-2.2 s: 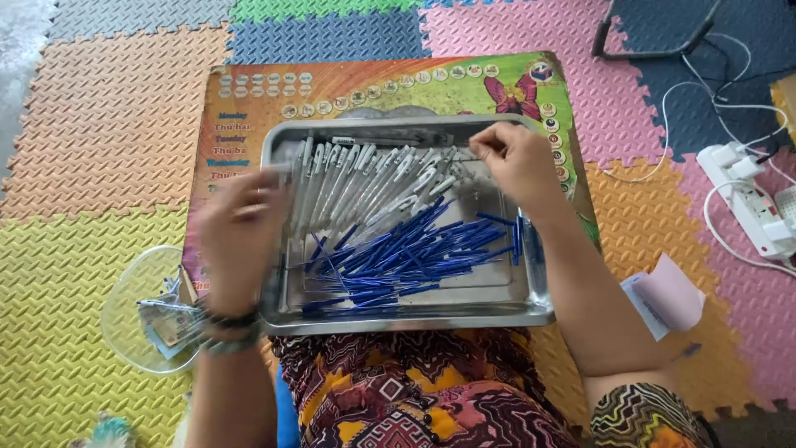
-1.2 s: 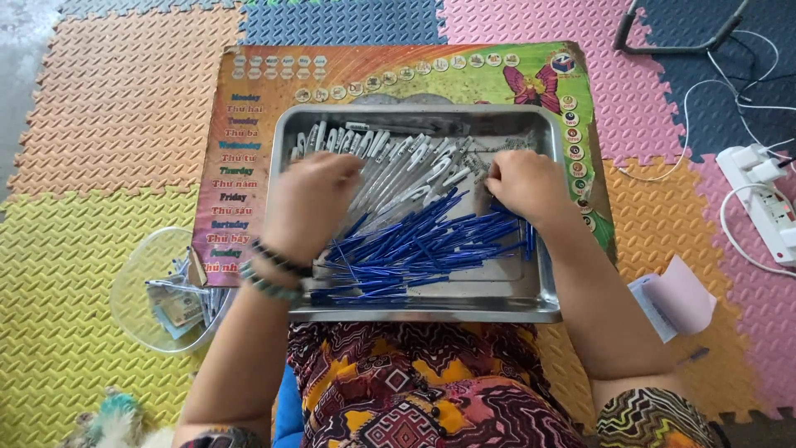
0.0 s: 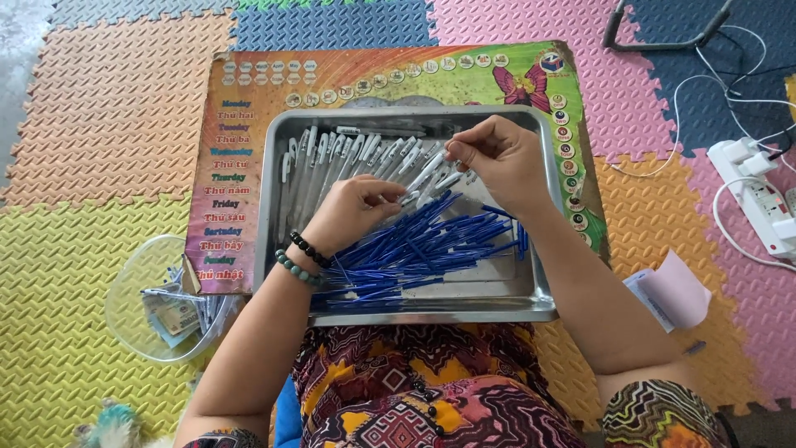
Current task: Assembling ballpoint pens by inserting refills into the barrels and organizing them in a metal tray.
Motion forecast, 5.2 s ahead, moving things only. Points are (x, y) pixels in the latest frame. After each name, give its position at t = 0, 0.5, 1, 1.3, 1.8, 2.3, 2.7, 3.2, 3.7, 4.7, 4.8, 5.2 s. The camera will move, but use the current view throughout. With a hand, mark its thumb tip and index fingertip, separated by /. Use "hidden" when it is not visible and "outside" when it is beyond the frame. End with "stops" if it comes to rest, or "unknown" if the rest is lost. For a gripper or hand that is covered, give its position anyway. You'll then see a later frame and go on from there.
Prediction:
clear pen barrel with white clip: (391, 208) (406, 200) (370, 230) (364, 237) (378, 240) (385, 250) (388, 251) (386, 246) (387, 242) (394, 248) stops
blue ink refill: hidden hidden hidden (437, 221) (487, 201) (460, 205) (462, 207) hidden hidden hidden hidden hidden
blue pen plunger: hidden hidden hidden hidden hidden (478, 189) (478, 189) (485, 183) (452, 183) (432, 206) (432, 207) (430, 215)
left hand: (399, 210)/(404, 191) (396, 219)/(405, 200) (365, 261)/(368, 237) (369, 268)/(370, 246) (381, 261)/(386, 238) (380, 265)/(390, 240) (381, 266)/(392, 243) (383, 266)/(393, 240) (382, 266)/(389, 236) (384, 269)/(394, 241) stops
right hand: (450, 147)/(454, 142) (444, 159)/(450, 155) (436, 228)/(427, 215) (433, 225)/(434, 218) (527, 186)/(530, 189) (497, 167)/(505, 176) (499, 173)/(506, 176) (500, 186)/(494, 183) (458, 195)/(454, 180) (437, 201)/(436, 181) (437, 202)/(441, 186) (437, 206)/(441, 198)

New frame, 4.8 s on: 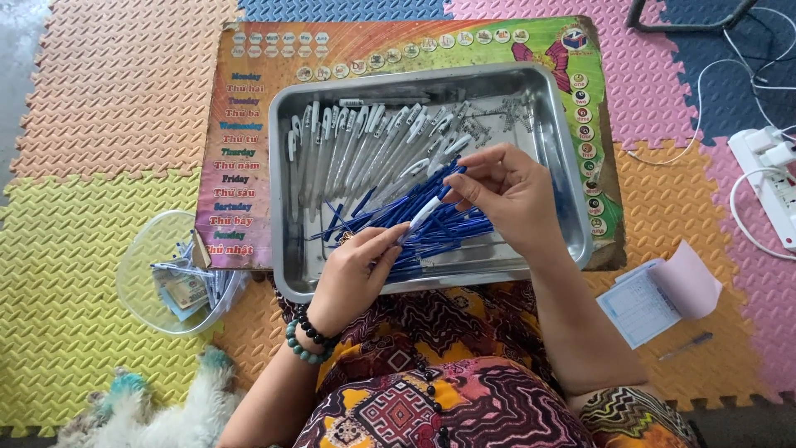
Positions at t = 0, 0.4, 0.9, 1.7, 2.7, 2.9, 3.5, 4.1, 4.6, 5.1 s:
clear pen barrel with white clip: (412, 225) (412, 225) (411, 222) (410, 224) (403, 222) (191, 180) hidden hidden hidden hidden
clear pen barrel with white clip: (397, 182) (397, 182) (397, 182) (397, 182) (397, 182) (397, 182) (397, 182) (393, 193) (420, 219) (418, 221)
left hand: (397, 251)/(408, 222) (396, 250)/(408, 223) (393, 247)/(403, 222) (393, 246)/(406, 223) (384, 246)/(394, 223) (210, 223)/(195, 201) (256, 206)/(249, 189) (373, 223)/(379, 211) (408, 238)/(413, 226) (402, 241)/(409, 227)
right hand: (454, 182)/(459, 165) (454, 186)/(458, 178) (448, 191)/(444, 191) (446, 193)/(443, 198) (464, 186)/(458, 183) (511, 120)/(511, 115) (483, 169)/(490, 167) (469, 191)/(462, 179) (459, 187)/(465, 176) (448, 200)/(442, 191)

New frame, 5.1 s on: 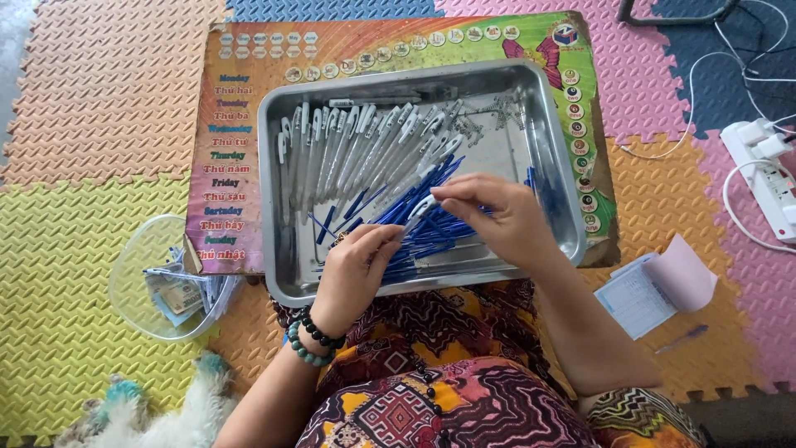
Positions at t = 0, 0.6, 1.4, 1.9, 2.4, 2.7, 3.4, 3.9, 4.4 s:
blue ink refill: hidden (469, 218) (491, 169) (477, 183) hidden hidden hidden hidden hidden
right hand: (440, 200)/(433, 191) (482, 216)/(480, 215) (535, 160)/(528, 160) (511, 159)/(506, 164) (447, 170)/(441, 168) (445, 197)/(444, 192) (464, 168)/(453, 164) (454, 184)/(446, 184) (461, 172)/(458, 158)

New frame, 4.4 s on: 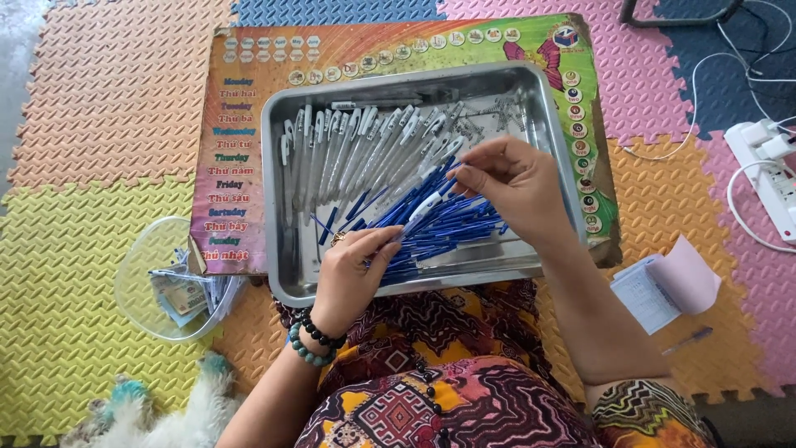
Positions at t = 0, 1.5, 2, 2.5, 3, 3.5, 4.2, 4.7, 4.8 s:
clear pen barrel with white clip: (410, 221) (410, 225) (409, 226) (144, 219) hidden hidden hidden hidden hidden
left hand: (396, 244)/(400, 226) (394, 246)/(401, 230) (395, 246)/(400, 232) (150, 248)/(144, 240) (171, 227)/(154, 215) (367, 239)/(365, 225) (350, 215)/(351, 215) (373, 220)/(376, 219) (382, 224)/(384, 215)
right hand: (460, 172)/(458, 158) (451, 196)/(444, 193) (448, 196)/(444, 195) (480, 145)/(475, 142) (478, 155)/(486, 147) (479, 161)/(478, 156) (488, 160)/(480, 150) (476, 166)/(470, 159) (473, 174)/(461, 160)

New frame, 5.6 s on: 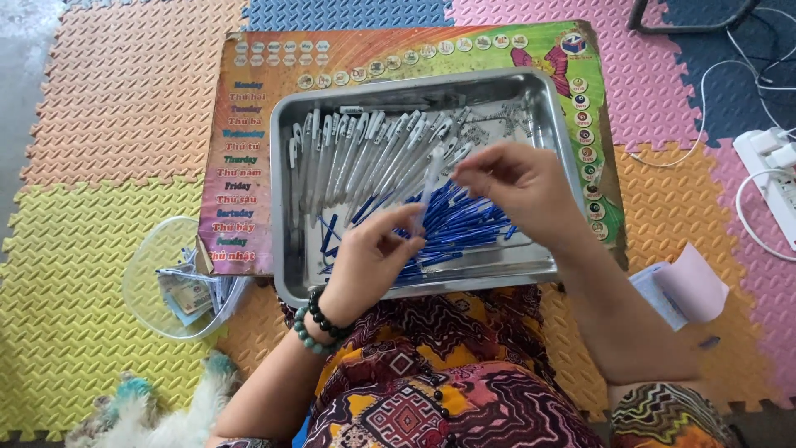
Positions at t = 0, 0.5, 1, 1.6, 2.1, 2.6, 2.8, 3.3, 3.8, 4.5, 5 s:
clear pen barrel with white clip: (423, 212) (427, 227) (403, 221) (423, 239) (426, 243) (420, 236) (409, 229) (424, 237) (427, 240) (424, 238) (422, 233)
blue ink refill: hidden hidden (465, 230) (495, 170) (493, 173) hidden hidden hidden hidden hidden hidden
blue pen plunger: hidden hidden hidden (514, 225) (514, 225) (514, 225) (511, 230) (449, 195) (451, 210) (446, 192) (443, 196)
left hand: (423, 241)/(425, 210) (414, 260)/(418, 228) (402, 257)/(405, 220) (412, 260)/(421, 230) (414, 262)/(424, 232) (412, 262)/(419, 227) (405, 258)/(409, 222) (411, 260)/(420, 228) stops
right hand: (457, 177)/(457, 168) (453, 189)/(455, 179) (472, 227)/(472, 227) (506, 162)/(535, 126) (507, 164)/(527, 135) (509, 205)/(506, 206) (517, 241)/(517, 232) (463, 199)/(456, 184) (462, 206)/(451, 202) (447, 191)/(446, 165) (445, 188)/(447, 173)

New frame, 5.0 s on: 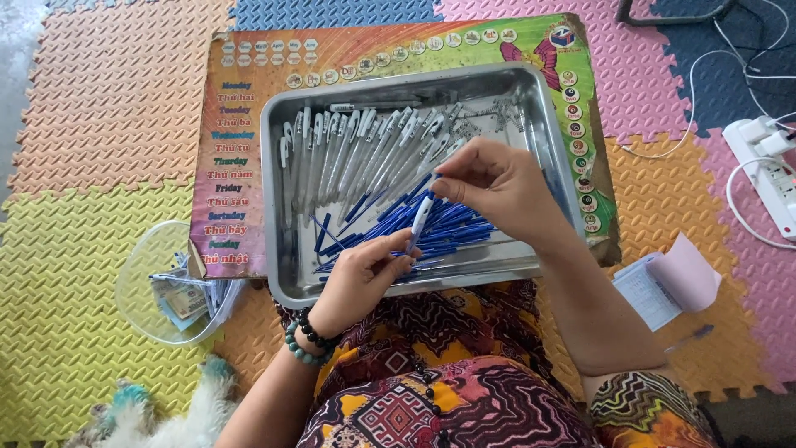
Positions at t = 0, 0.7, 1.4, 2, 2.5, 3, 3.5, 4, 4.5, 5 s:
clear pen barrel with white clip: (415, 229) (414, 226) (414, 226) (123, 254) hidden hidden hidden hidden hidden hidden
clear pen barrel with white clip: hidden hidden hidden (435, 169) (435, 169) (437, 166) (423, 180) (419, 229) (423, 227) (420, 234)
left hand: (407, 262)/(416, 227) (401, 260)/(412, 229) (400, 258)/(411, 227) (145, 276)/(132, 260) (155, 235)/(138, 220) (430, 158)/(424, 163) (408, 221)/(417, 200) (409, 255)/(415, 228) stops
right hand: (436, 183)/(437, 168) (436, 187)/(434, 182) (437, 187)/(432, 182) (421, 269)/(426, 267) (428, 258)/(436, 259) (450, 252)/(452, 247) (450, 238)/(447, 236) (447, 194)/(444, 173) (444, 201)/(440, 185) (440, 210)/(433, 202)

